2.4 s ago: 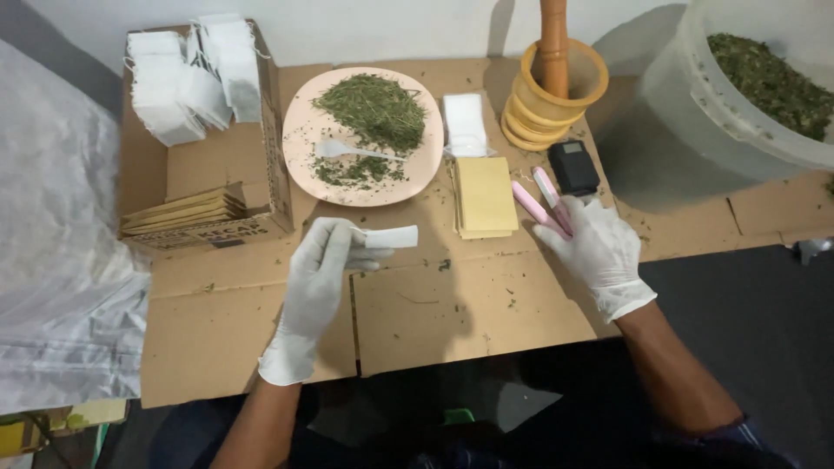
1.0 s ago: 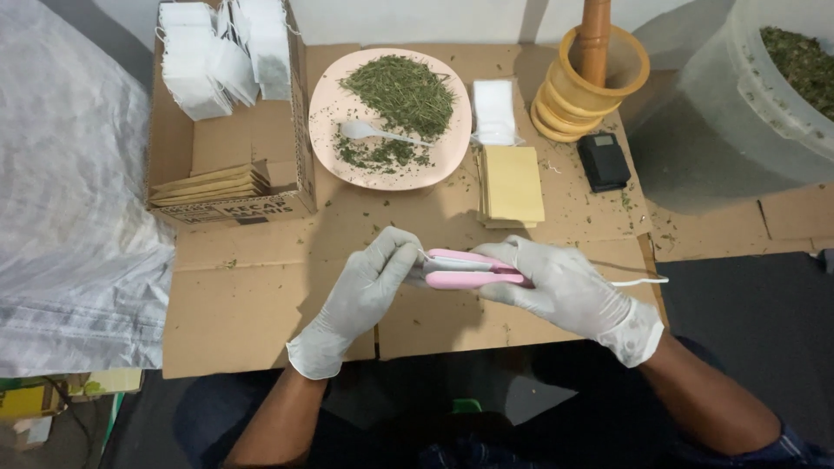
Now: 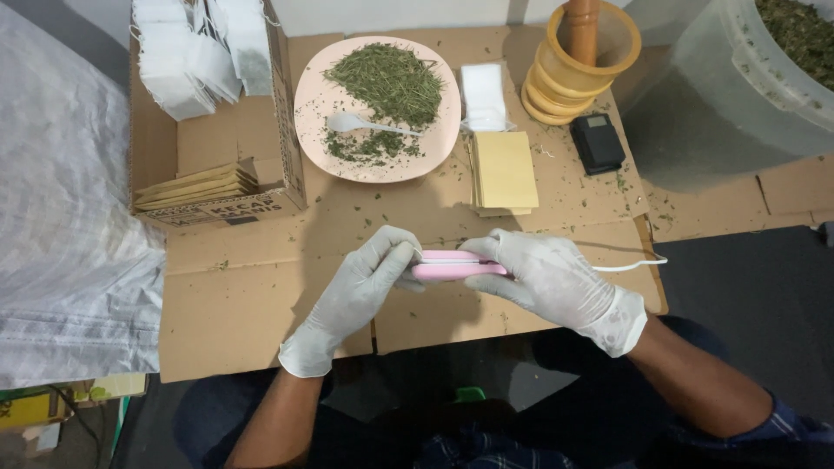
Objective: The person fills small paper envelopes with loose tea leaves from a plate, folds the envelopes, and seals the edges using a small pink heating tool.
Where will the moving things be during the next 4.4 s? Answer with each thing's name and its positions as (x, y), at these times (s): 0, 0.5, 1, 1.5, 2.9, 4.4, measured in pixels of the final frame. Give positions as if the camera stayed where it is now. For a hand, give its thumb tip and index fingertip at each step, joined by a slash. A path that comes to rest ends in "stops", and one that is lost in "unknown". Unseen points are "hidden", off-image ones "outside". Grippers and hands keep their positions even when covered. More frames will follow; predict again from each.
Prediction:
pink heat sealer: (469, 266) (462, 271) (455, 274) (455, 268) (451, 260) (449, 257)
white filled tea bag: (437, 262) (412, 285) hidden hidden hidden hidden
left hand: (408, 245)/(420, 259) (402, 239)/(416, 251) (408, 243)/(420, 243) (402, 255)/(416, 246) (419, 270)/(424, 242) (421, 271)/(424, 242)
right hand: (470, 283)/(462, 249) (466, 284)/(456, 256) (461, 284)/(450, 256) (462, 281)/(451, 249) (459, 276)/(454, 243) (460, 265)/(449, 240)

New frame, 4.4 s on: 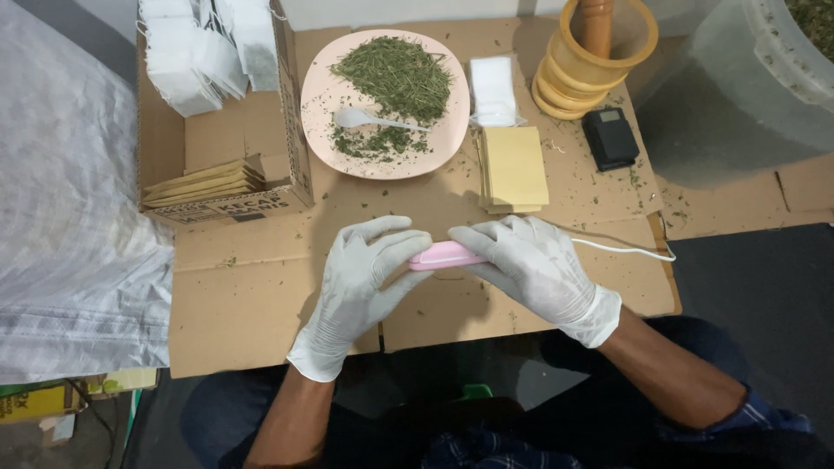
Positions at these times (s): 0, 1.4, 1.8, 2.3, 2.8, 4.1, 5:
pink heat sealer: (459, 255) (461, 266) (463, 265) (464, 266) (463, 264) (475, 234) (460, 239)
white filled tea bag: hidden hidden hidden hidden hidden (442, 244) (423, 252)
left hand: (430, 269)/(433, 240) (436, 272)/(431, 249) (438, 271)/(433, 251) (437, 270)/(432, 252) (435, 267)/(429, 248) (427, 249)/(426, 227) (440, 259)/(430, 257)
right hand: (470, 263)/(458, 237) (457, 286)/(450, 256) (455, 287)/(447, 260) (455, 287)/(448, 263) (455, 284)/(447, 264) (477, 242)/(476, 260) (457, 258)/(451, 242)

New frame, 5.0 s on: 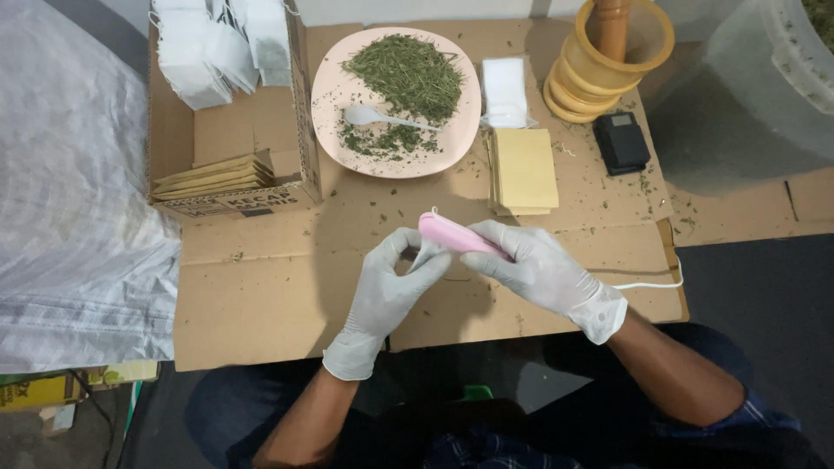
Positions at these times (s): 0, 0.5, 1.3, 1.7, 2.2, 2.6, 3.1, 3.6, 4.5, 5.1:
pink heat sealer: (469, 240) (472, 235) (477, 235) (473, 239) (474, 238) (475, 237) (476, 241) (474, 243) (515, 212) (601, 184)
white filled tea bag: (431, 251) (434, 245) (438, 248) (436, 252) (438, 251) (445, 254) (447, 257) (446, 260) (433, 239) (422, 232)
left hand: (448, 259)/(438, 257) (444, 254)/(445, 248) (448, 261)/(448, 246) (451, 265)/(450, 252) (452, 260)/(455, 246) (434, 248)/(447, 240) (445, 251)/(455, 238) (436, 249)/(448, 247) (419, 239)/(430, 241) (411, 227)/(423, 231)
right hand: (466, 258)/(460, 242) (470, 253)/(462, 235) (474, 251)/(466, 233) (470, 255)/(463, 234) (471, 254)/(464, 234) (471, 255)/(464, 234) (474, 259)/(468, 232) (472, 262)/(466, 231) (502, 233)/(500, 182) (587, 207)/(618, 166)

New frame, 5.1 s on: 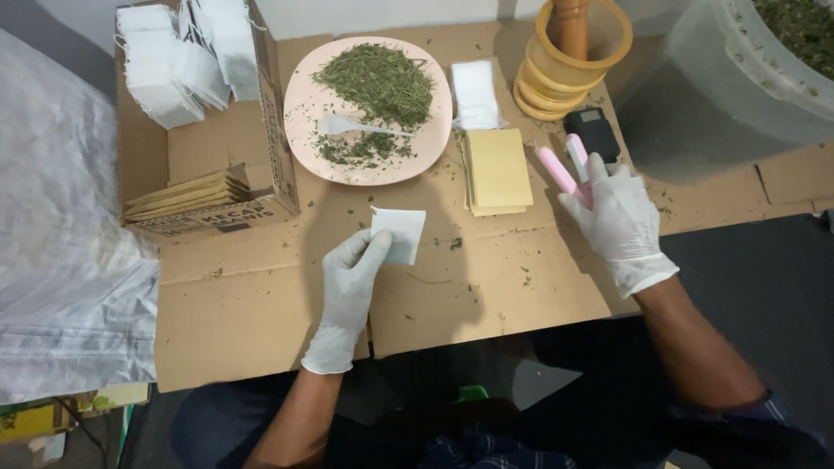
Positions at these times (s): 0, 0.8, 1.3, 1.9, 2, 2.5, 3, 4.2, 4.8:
pink heat sealer: (573, 179) (572, 192) (570, 202) stops
white filled tea bag: (397, 236) (393, 232) (390, 231) (391, 231) (390, 231) (387, 254) (421, 286) (409, 271) (481, 175)
brown paper envelope: (499, 168) (499, 168) (499, 168) (497, 168) (499, 167) (496, 173) (435, 282) (406, 258) (390, 271)
left hand: (387, 232)/(399, 235) (381, 230)/(395, 235) (378, 229)/(391, 233) (378, 227)/(392, 232) (378, 229)/(392, 233) (374, 251)/(398, 241) (404, 279)/(412, 291) (399, 257)/(411, 260) (380, 250)/(389, 242)
right hand: (562, 202)/(590, 160) (510, 210)/(517, 178) (505, 210)/(509, 192) (500, 207)/(508, 198) (511, 194)/(517, 188) (533, 170)/(514, 170) (464, 245)/(440, 257) (425, 259)/(399, 248) (477, 202)/(479, 196)

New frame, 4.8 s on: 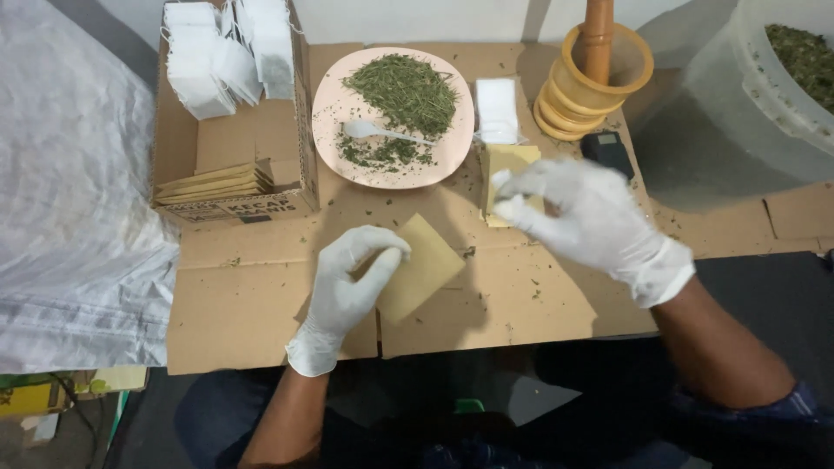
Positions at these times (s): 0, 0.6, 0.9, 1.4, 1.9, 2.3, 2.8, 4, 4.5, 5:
white filled tea bag: (504, 186) (454, 286) (456, 296) (455, 289) (465, 293) (472, 296) hidden hidden hidden (486, 245)
brown paper envelope: (418, 268) (426, 261) (424, 248) (421, 250) (420, 251) (431, 269) (435, 277) (442, 278) (429, 267) (427, 267)
left hand: (401, 251)/(410, 244) (417, 258)/(402, 260) (431, 261)/(410, 271) (423, 259)/(403, 280) (432, 270)/(409, 269) (431, 301)/(432, 215) (450, 310)/(447, 228) (456, 305)/(456, 234) (450, 294)/(440, 224) (460, 289)/(433, 228)
right hand: (499, 211)/(500, 206) (444, 265)/(445, 256) (435, 273)/(444, 264) (432, 266)/(434, 262) (433, 277)/(437, 266) (452, 277)/(448, 269) (457, 276)/(439, 263) (451, 285)/(451, 272) (453, 268)/(444, 239) (506, 230)/(501, 231)

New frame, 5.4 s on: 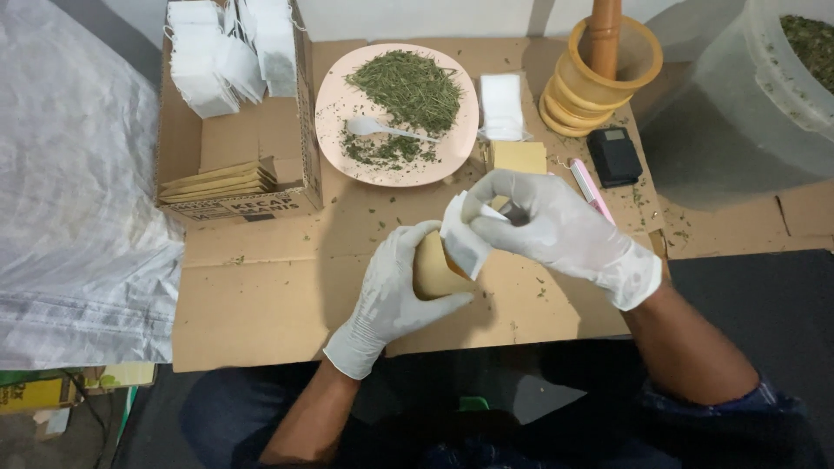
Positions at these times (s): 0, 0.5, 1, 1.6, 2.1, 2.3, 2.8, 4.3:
white filled tea bag: (468, 236) (458, 222) (442, 222) (428, 230) (420, 237) (422, 240) hidden hidden
brown paper envelope: (438, 267) (433, 261) (421, 253) (411, 247) (405, 246) (404, 246) (404, 248) (439, 224)
left hand: (470, 299)/(436, 220) (465, 292)/(426, 213) (458, 280)/(413, 207) (437, 258)/(397, 207) (429, 247)/(397, 217) (430, 247)/(397, 220) (432, 250)/(397, 223) (401, 230)/(409, 211)
right hand: (475, 223)/(463, 213) (456, 226)/(458, 202) (444, 246)/(440, 226) (438, 239)/(430, 214) (428, 246)/(425, 234) (428, 253)/(416, 236) (408, 280)/(405, 246) (470, 263)/(435, 224)

